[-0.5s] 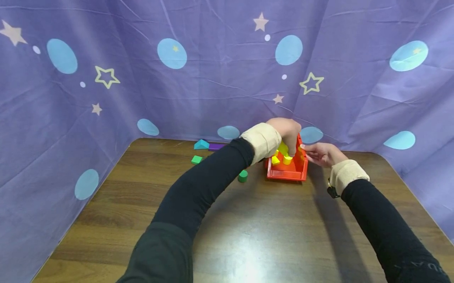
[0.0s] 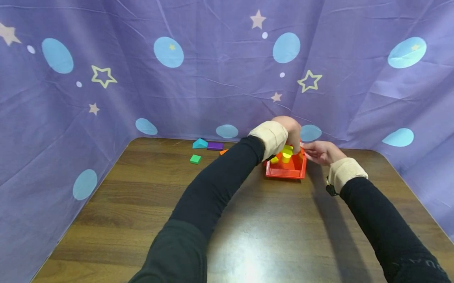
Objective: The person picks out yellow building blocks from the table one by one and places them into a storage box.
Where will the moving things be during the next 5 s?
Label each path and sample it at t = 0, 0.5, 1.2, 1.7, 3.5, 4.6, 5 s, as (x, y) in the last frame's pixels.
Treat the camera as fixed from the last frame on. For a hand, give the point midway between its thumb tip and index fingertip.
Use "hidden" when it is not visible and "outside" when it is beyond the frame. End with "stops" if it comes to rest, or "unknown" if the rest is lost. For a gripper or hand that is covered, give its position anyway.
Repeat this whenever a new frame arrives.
yellow rectangular block: (287, 149) (288, 153) (287, 158) (287, 161) hidden hidden hidden
left hand: (287, 150) (288, 150) (288, 155) (286, 159) (287, 161) (284, 152) (285, 149)

